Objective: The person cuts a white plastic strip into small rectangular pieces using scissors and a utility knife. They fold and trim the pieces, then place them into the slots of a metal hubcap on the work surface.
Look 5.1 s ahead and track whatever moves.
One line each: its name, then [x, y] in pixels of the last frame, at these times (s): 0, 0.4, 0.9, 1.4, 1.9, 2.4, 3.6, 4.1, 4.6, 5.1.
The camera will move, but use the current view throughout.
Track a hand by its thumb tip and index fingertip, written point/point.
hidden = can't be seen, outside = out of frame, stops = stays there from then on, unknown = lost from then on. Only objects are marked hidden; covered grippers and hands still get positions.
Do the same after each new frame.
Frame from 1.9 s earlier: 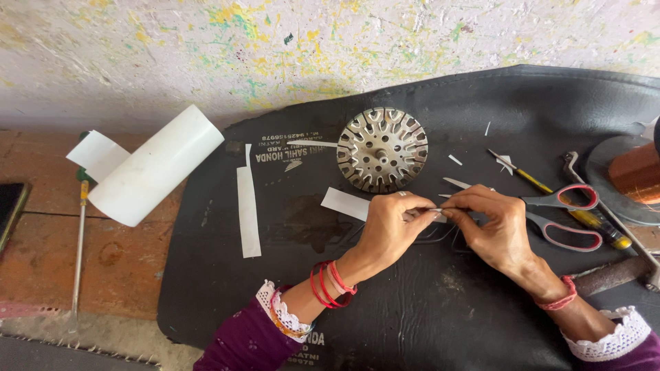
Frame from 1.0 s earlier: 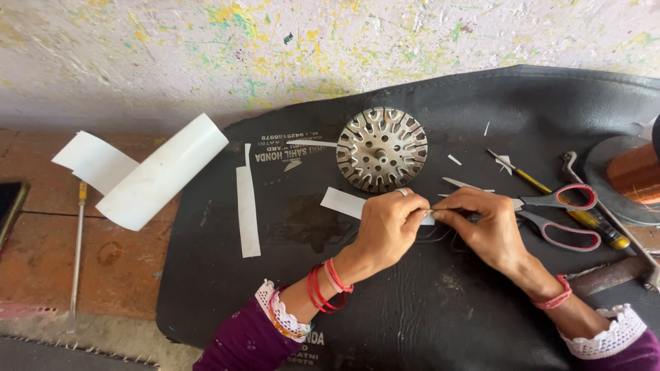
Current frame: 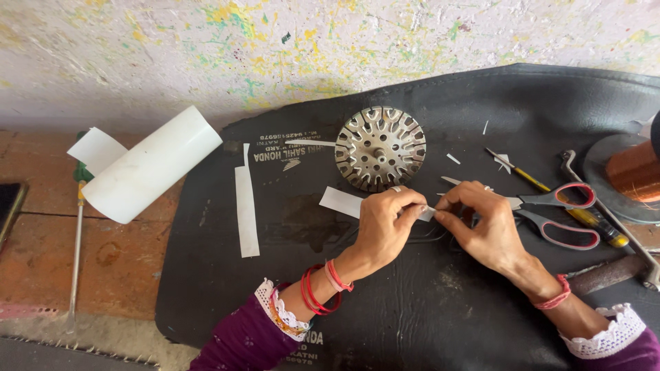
scissors with red and grey handles: [523, 206] [523, 206] [523, 206] [524, 204] [506, 205] stops
small folded white plastic piece: [428, 212] [426, 214] [417, 214] stops
left hand: [423, 206]/[422, 204] [422, 207]/[424, 208] [420, 204]/[418, 201] [414, 215]/[406, 210] [412, 217]/[402, 216] [413, 214]/[405, 215] [416, 223]/[403, 218] stops
right hand: [439, 216]/[441, 208] [436, 214]/[440, 207] [449, 204]/[455, 191] [456, 200]/[461, 179] [443, 208]/[440, 186] [440, 212]/[441, 190] [445, 210]/[448, 199] [436, 212]/[441, 206] [441, 216]/[437, 211] [439, 209]/[435, 202]

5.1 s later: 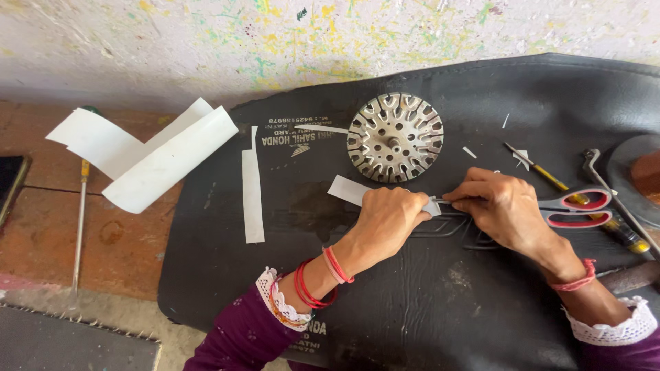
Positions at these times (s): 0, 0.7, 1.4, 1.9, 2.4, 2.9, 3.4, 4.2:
scissors with red and grey handles: [531, 206] [532, 206] [540, 212] [548, 208] stops
small folded white plastic piece: [431, 207] [431, 207] [434, 205] [434, 200] [440, 199] [448, 191] [437, 201] [431, 205]
short white plastic strip: [349, 190] [349, 190] [345, 201] stops
left hand: [431, 215]/[417, 211] [429, 213]/[415, 212] [431, 202]/[418, 206] [423, 190]/[426, 180] [433, 198]/[439, 180] [440, 201]/[438, 180] [429, 202]/[432, 186] [424, 200]/[428, 193]
right hand: [455, 203]/[451, 195] [453, 199]/[449, 195] [467, 213]/[457, 201] [433, 219]/[443, 191] [449, 212]/[451, 186] [456, 196]/[457, 184] [452, 202]/[446, 191] [442, 206]/[441, 196]

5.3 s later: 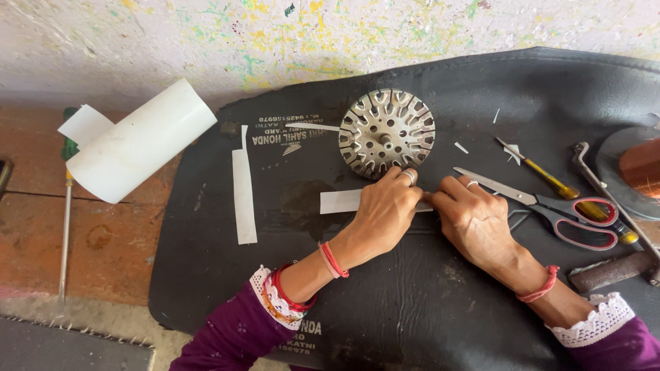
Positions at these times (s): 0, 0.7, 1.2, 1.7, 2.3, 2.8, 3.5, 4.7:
small folded white plastic piece: [424, 202] [423, 203] [424, 204] [426, 208] [429, 209] [438, 191] stops
left hand: [412, 203]/[413, 200] [409, 212]/[404, 211] [399, 211]/[413, 201] [411, 192]/[414, 182] [416, 190]/[413, 189] [434, 200]/[430, 183] [429, 193]/[431, 187] [433, 192]/[433, 189]
right hand: [446, 206]/[432, 199] [446, 213]/[431, 200] [454, 203]/[434, 197] [426, 215]/[436, 199] [433, 226]/[441, 200] [446, 192]/[453, 186] [445, 196]/[439, 189] [443, 198]/[440, 191]

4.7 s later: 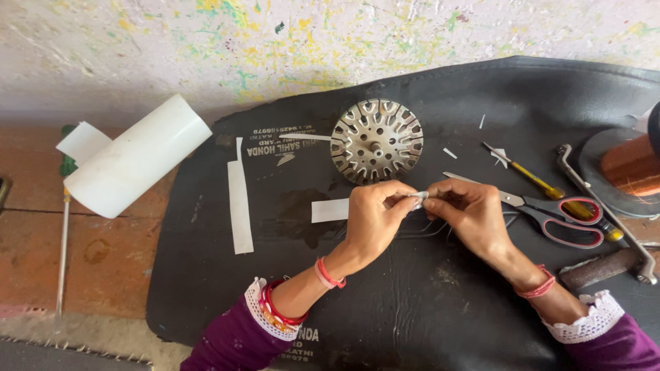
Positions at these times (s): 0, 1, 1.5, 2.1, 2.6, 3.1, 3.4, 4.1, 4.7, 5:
scissors with red and grey handles: [525, 204] [521, 207] [508, 218] [506, 217] [508, 218] [508, 218] [509, 215] [509, 211] stops
small folded white plastic piece: [420, 197] [410, 207] [411, 208] [411, 207] [416, 208] [412, 205] stops
left hand: [418, 197]/[418, 194] [405, 208]/[401, 196] [406, 212]/[404, 199] [406, 212]/[403, 200] [409, 213]/[423, 208] [411, 217]/[417, 212] [407, 219]/[414, 212] [410, 223]/[412, 216] [409, 221]/[412, 213] [409, 222]/[405, 213]
right hand: [430, 203]/[427, 196] [462, 193]/[461, 182] [444, 212]/[442, 201] [444, 212]/[442, 201] [446, 207]/[445, 195] [443, 211]/[442, 201] [439, 210]/[439, 201] [438, 208]/[438, 201] [437, 207]/[437, 200] [438, 215]/[438, 209]

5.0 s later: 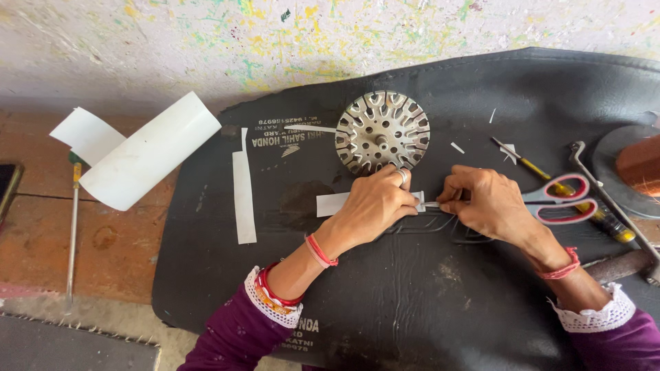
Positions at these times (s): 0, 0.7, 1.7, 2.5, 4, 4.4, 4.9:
scissors with red and grey handles: [520, 201] [518, 204] [519, 203] [528, 204] [520, 200] [518, 196] [523, 187]
small folded white plastic piece: [418, 201] [418, 200] [418, 199] [415, 199] [422, 180] [417, 179] [414, 175]
left hand: [416, 213]/[413, 204] [415, 210]/[412, 204] [415, 211]/[414, 205] [416, 211]/[412, 192] [416, 179]/[420, 176] [411, 179]/[419, 168] [407, 170]/[418, 166]
right hand: [445, 207]/[446, 200] [447, 209]/[443, 201] [443, 201]/[444, 194] [460, 179]/[459, 170] [453, 172]/[443, 176] [523, 218]/[538, 185] [537, 197]/[537, 184]

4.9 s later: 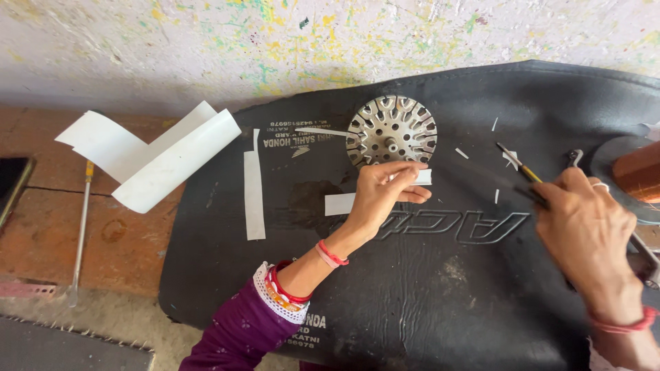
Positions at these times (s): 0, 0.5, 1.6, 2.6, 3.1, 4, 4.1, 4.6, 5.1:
scissors with red and grey handles: [526, 192] [495, 201] [504, 143] [462, 151] stops
small folded white plastic piece: [420, 177] [423, 184] [442, 119] [450, 109] [449, 112] [451, 112] [451, 111] [451, 108] [448, 120]
left hand: [413, 172]/[424, 168] [419, 180]/[426, 175] [438, 127]/[442, 109] [451, 114]/[453, 101] [452, 119]/[455, 106] [454, 119]/[458, 105] [453, 119]/[460, 105] [455, 115]/[461, 100] [452, 98]/[456, 101]
right hand: [540, 202]/[540, 189] [512, 229]/[525, 214] [531, 191]/[476, 183] [467, 210]/[435, 183] [474, 214]/[436, 188] [465, 216]/[440, 196] [461, 216]/[441, 198] [452, 210]/[442, 204] [443, 207]/[442, 200]

